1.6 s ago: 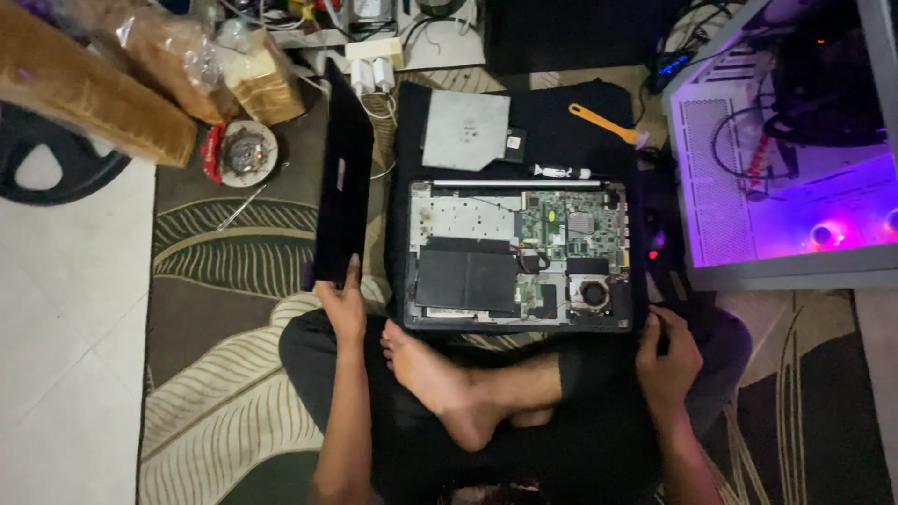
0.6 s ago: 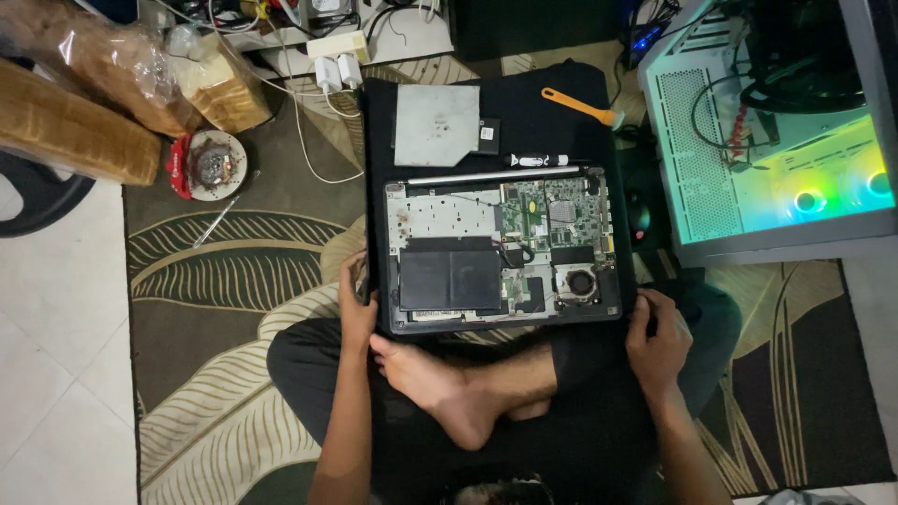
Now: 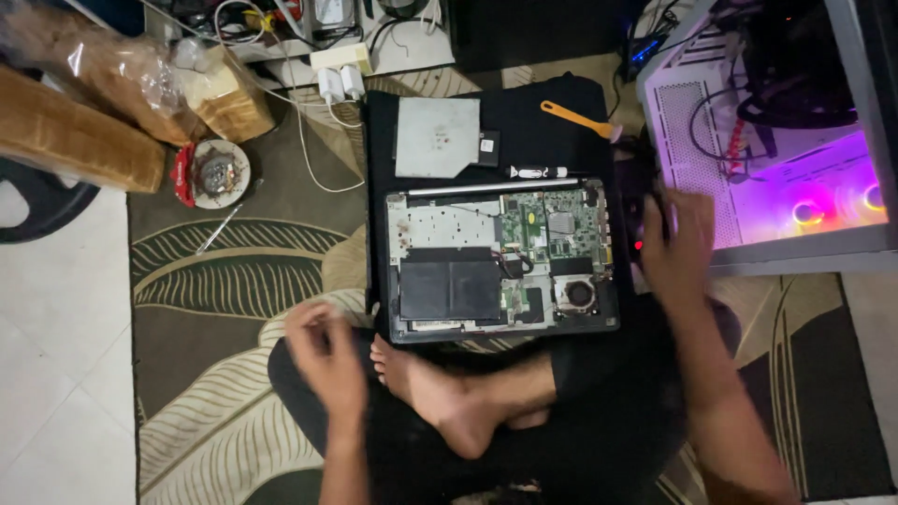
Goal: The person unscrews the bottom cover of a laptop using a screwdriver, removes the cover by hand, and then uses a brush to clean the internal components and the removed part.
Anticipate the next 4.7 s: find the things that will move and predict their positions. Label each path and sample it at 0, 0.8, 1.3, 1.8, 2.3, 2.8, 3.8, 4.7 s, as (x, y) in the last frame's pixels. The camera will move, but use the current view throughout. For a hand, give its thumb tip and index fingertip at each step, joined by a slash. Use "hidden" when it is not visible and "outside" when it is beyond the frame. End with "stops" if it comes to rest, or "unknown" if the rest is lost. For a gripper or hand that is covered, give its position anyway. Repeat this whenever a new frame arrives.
orange-handled brush: (579, 121) (589, 124) (582, 180) (569, 174) (649, 241) (667, 322) (575, 219) (582, 204)
left hand: (337, 312)/(327, 307) (463, 267)/(472, 255) stops
right hand: (649, 201)/(661, 196) (589, 138)/(599, 137) (564, 196)/(582, 206) (565, 193)/(581, 207) (627, 244)/(630, 241) (650, 312)/(643, 318) (549, 222)/(560, 221) (584, 184)/(575, 178)

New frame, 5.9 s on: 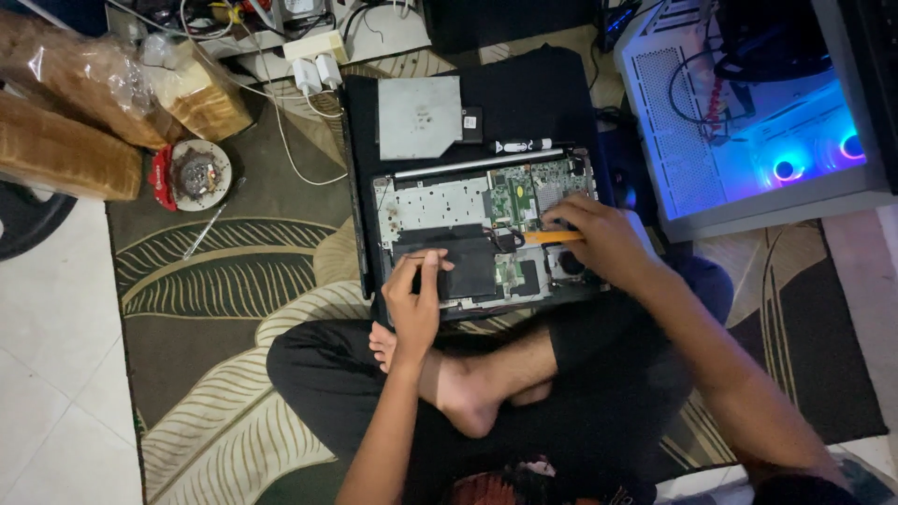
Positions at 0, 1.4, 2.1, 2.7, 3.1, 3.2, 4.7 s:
orange-handled brush: (557, 237) (528, 250) (527, 233) (468, 204) (435, 26) (430, 24) (567, 176)
left hand: (429, 251)/(448, 266) (424, 249)/(442, 255) (419, 248)/(439, 256) (424, 256)/(446, 251) (448, 262)/(459, 263) (454, 262)/(456, 264) (464, 255)/(461, 276)
right hand: (559, 235)/(546, 222) (549, 242)/(541, 223) (522, 235)/(507, 221) (447, 222)/(435, 225) (413, 36)/(408, 23) (416, 35)/(428, 6) (542, 186)/(559, 189)

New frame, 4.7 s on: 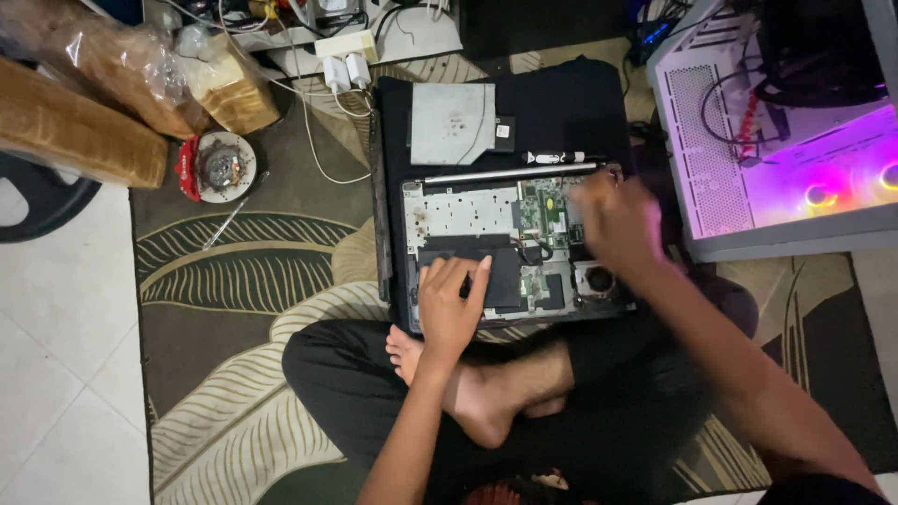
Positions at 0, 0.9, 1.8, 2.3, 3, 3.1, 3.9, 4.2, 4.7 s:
orange-handled brush: (595, 188) (575, 213) (592, 86) (592, 82) (587, 96) stops
small black and white screwdriver: (554, 159) (554, 159) (554, 159) (554, 159) (552, 153) (551, 152) (555, 242) (548, 246) (547, 247)
left hand: (488, 262)/(483, 282) (485, 258)/(481, 277) (487, 263)/(481, 279) (488, 260)/(483, 274) (483, 254)/(479, 276) (484, 254)/(478, 276) (515, 244)/(511, 224) (523, 241)/(519, 230) (519, 241)/(522, 227)
right hand: (568, 197)/(584, 201) (558, 212)/(561, 221) (603, 73)/(592, 78) (602, 79)/(622, 87) (549, 151)/(554, 143) (550, 148)/(553, 144) (547, 250)/(545, 221) (549, 251)/(537, 228) (546, 245)/(537, 227)

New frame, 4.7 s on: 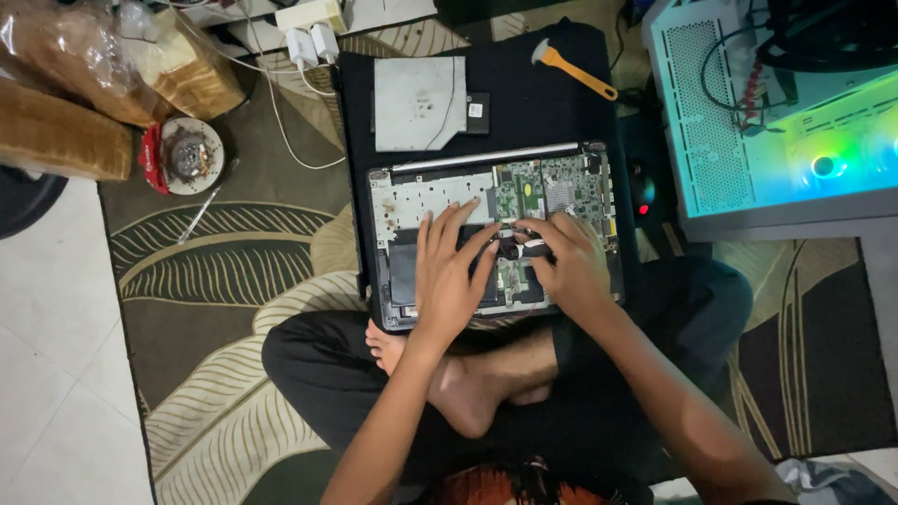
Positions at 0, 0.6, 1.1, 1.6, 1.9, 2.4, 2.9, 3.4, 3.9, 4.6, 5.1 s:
orange-handled brush: (574, 72) (574, 72) (574, 72) (574, 72) (574, 72) (574, 72) (574, 72) (574, 72) (574, 72) (624, 76) (588, 277)
small black and white screwdriver: (530, 243) (532, 245) (530, 245) (529, 246) (528, 249) (529, 257) (545, 251) (541, 192) (520, 159) (522, 167) (522, 167)
black laptop battery: (442, 267) (442, 267) (442, 267) (442, 267) (442, 267) (442, 267) (442, 270) (438, 281) (441, 297) (422, 272) (506, 309)
left hand: (497, 242)/(500, 226) (497, 242)/(502, 228) (497, 243)/(502, 227) (497, 242)/(494, 222) (498, 243)/(491, 222) (497, 243)/(491, 219) (431, 246)/(425, 232) (413, 239)/(406, 246) (413, 280)/(404, 246) (381, 278)/(395, 263) (519, 353)/(513, 298)
right hand: (529, 241)/(519, 222) (531, 247)/(519, 224) (525, 246)/(520, 228) (519, 242)/(518, 235) (517, 245)/(517, 235) (515, 249)/(513, 239) (532, 235)/(522, 219) (528, 189)/(540, 177) (518, 149)/(516, 134) (634, 102)/(650, 99) (594, 292)/(594, 282)

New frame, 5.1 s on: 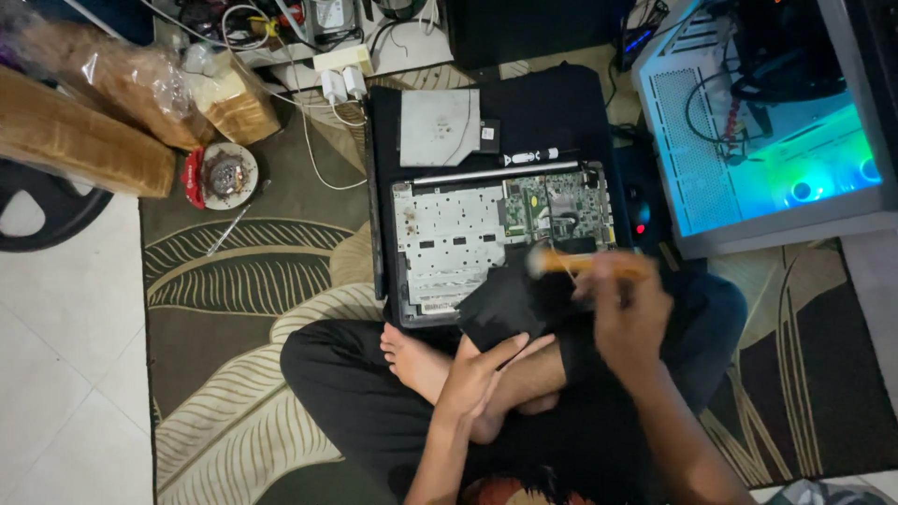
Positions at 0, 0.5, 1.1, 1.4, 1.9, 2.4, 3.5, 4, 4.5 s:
orange-handled brush: (586, 264) (503, 344) (514, 345) (529, 328) (534, 338) (609, 321) (507, 415) (501, 370) (564, 324)
black laptop battery: (514, 299) (507, 283) (509, 290) (511, 295) (495, 298) (465, 305) (523, 368) (511, 365) (490, 351)
left hand: (525, 334)/(520, 289) (456, 314)/(382, 321) (436, 275)/(490, 258) (443, 272)/(497, 259) (420, 284)/(469, 264) (398, 303)/(393, 312) (447, 334)/(535, 316) (450, 333)/(518, 316) (430, 321)/(497, 296)
right hand: (592, 277)/(592, 269) (522, 352)/(529, 337) (517, 336)/(508, 338) (532, 327)/(527, 329) (553, 331)/(552, 337) (608, 288)/(569, 303) (517, 410)/(521, 408) (515, 370)/(496, 361) (565, 348)/(553, 356)

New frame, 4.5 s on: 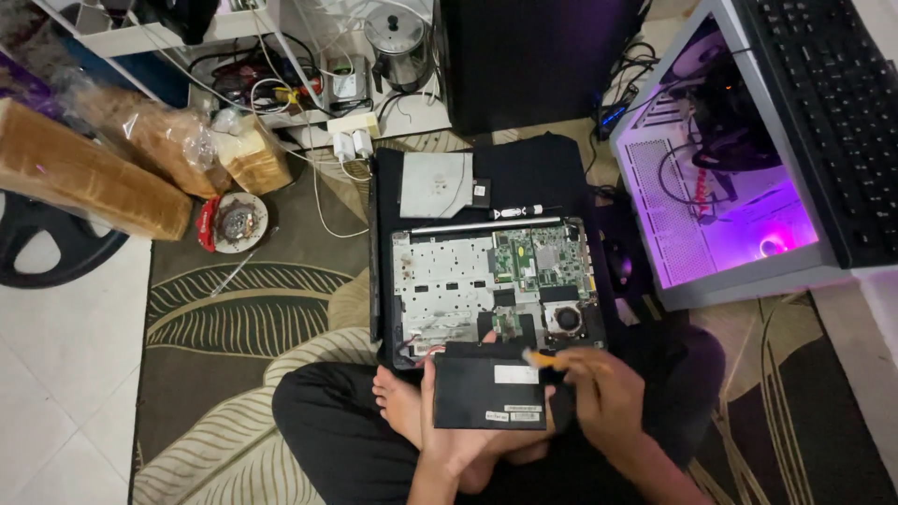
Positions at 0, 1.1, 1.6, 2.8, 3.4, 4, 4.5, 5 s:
orange-handled brush: (557, 362) (652, 366) (644, 363) (606, 257) (611, 256) (563, 267) (495, 283) (390, 273)
black laptop battery: (488, 387) (427, 183) (421, 167) stops
left hand: (432, 355)/(494, 334) (376, 173)/(402, 177) (380, 144)/(380, 140) (407, 156)/(374, 154) (384, 174)/(363, 159) (444, 282)/(445, 279) (430, 285)/(431, 283) (406, 348)/(434, 372)
right hand: (559, 384)/(548, 393) (679, 356)/(649, 361) (662, 335)/(634, 357) (595, 275)/(612, 263) (594, 271)/(618, 264) (639, 255)/(637, 263) (496, 282)/(492, 272) (386, 263)/(376, 269)

